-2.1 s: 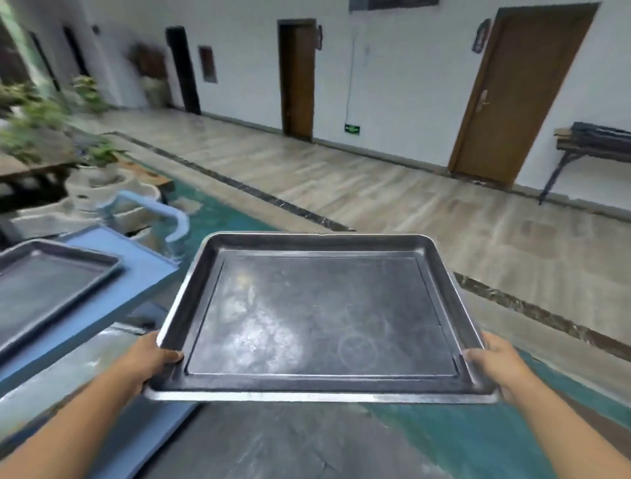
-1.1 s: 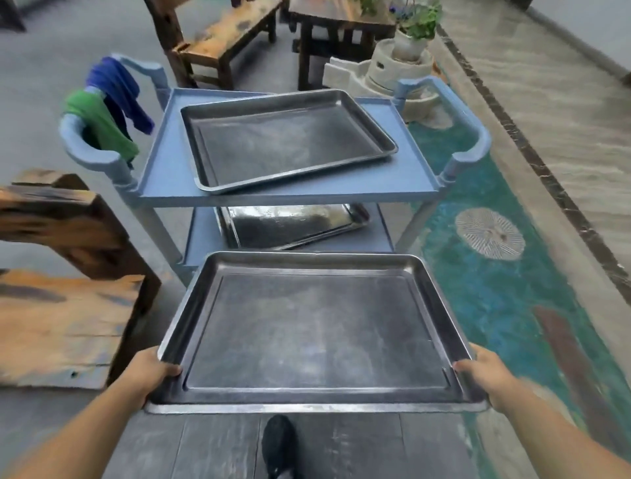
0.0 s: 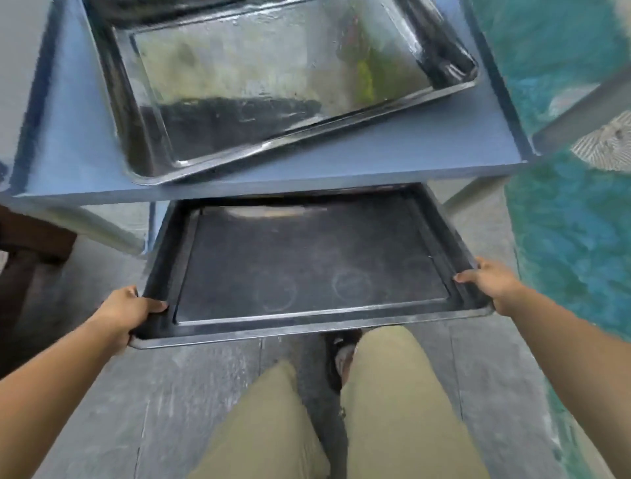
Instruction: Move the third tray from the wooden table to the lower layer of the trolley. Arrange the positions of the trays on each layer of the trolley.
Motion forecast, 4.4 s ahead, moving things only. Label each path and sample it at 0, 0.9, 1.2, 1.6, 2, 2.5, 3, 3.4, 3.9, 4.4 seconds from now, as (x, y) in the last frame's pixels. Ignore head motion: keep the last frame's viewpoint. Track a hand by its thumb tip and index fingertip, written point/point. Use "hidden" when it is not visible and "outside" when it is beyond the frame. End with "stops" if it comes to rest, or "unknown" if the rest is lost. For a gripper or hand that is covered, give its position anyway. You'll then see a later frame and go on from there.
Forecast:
dark steel tray: (311, 262) (296, 207) (296, 206) (294, 205) (295, 197) (292, 195) (282, 201) (280, 207) (238, 200) (238, 200)
left hand: (166, 307)/(159, 301) (201, 237)/(195, 236) (219, 236)/(195, 210) (262, 256)/(248, 237) (264, 245)/(250, 228) (274, 237)/(254, 223) (278, 232)/(257, 218) (277, 234)/(256, 221) (250, 260)/(237, 240) unknown
right hand: (456, 278)/(452, 269) (390, 212)/(393, 215) (373, 214)/(391, 199) (330, 250)/(337, 232) (331, 237)/(336, 221) (336, 221)/(335, 202) (339, 210)/(337, 192) (339, 210)/(342, 192) (356, 244)/(360, 237) unknown

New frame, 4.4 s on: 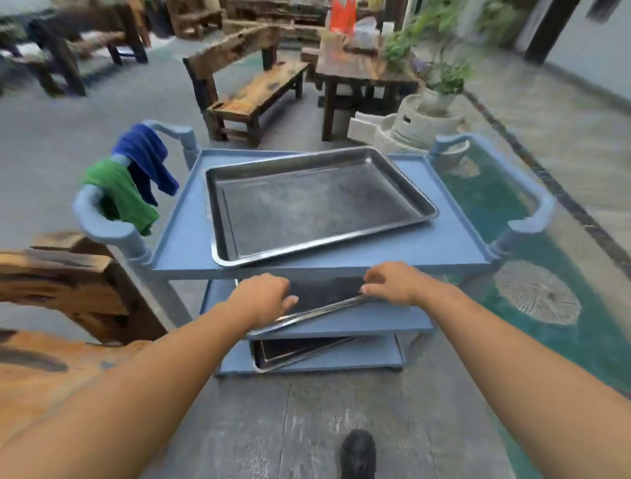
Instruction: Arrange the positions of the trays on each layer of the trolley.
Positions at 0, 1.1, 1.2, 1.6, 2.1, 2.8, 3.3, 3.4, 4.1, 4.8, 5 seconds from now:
dull steel tray: (314, 202) (314, 202) (314, 202) (312, 206) (314, 211) (325, 200) (325, 212) (326, 216) (326, 225) stops
left hand: (296, 296)/(278, 299) (330, 191)/(300, 186) (326, 198)/(300, 193) (318, 231)/(296, 232) (315, 247)/(291, 235) (304, 231)/(290, 217) (308, 248)/(287, 231) (308, 253)/(287, 235) (306, 266)/(286, 246) (313, 317)/(298, 284) (309, 332)/(296, 315)
right hand: (361, 289)/(366, 282) (388, 198)/(390, 187) (379, 211)/(381, 201) (362, 228)/(364, 211) (365, 237)/(360, 218) (354, 230)/(365, 217) (359, 245)/(368, 229) (360, 249)/(369, 233) (362, 264)/(372, 245) (382, 311)/(391, 288) (381, 321)/(389, 314)

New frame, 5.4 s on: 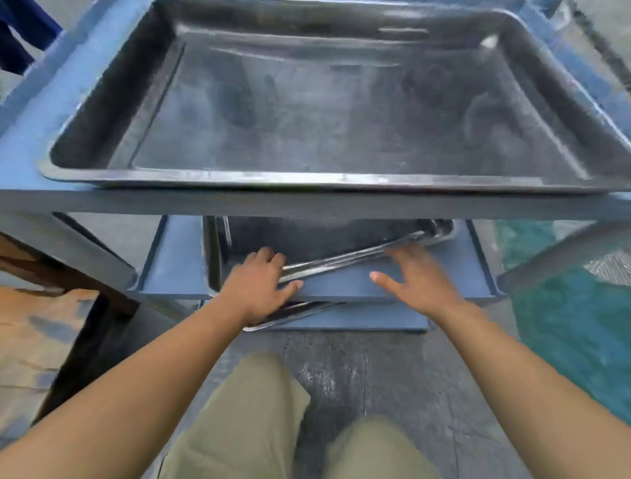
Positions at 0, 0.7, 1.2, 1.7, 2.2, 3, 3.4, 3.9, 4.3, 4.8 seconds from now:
dark steel tray: (294, 312) (294, 312) (294, 312) (294, 312) (294, 312) (294, 312) (294, 312) (308, 295) stops
shiny wet steel tray: (315, 240) (316, 240) (326, 223) (326, 223) (327, 231) (310, 228) stops
left hand: (300, 281)/(281, 261) (315, 276)/(293, 261) (302, 260)/(277, 246) (304, 273)/(285, 244) (298, 300)/(277, 277) (277, 326)/(276, 319) (289, 324)/(281, 312) (303, 321)/(284, 297) (295, 314)/(281, 290) (296, 314)/(281, 290)
right hand: (372, 275)/(388, 255) (362, 262)/(373, 242) (350, 263)/(374, 254) (352, 273)/(381, 272) (352, 303)/(373, 278) (354, 334)/(351, 316) (338, 327)/(338, 310) (337, 310)/(346, 280) (330, 311)/(346, 286) (335, 317)/(350, 292)

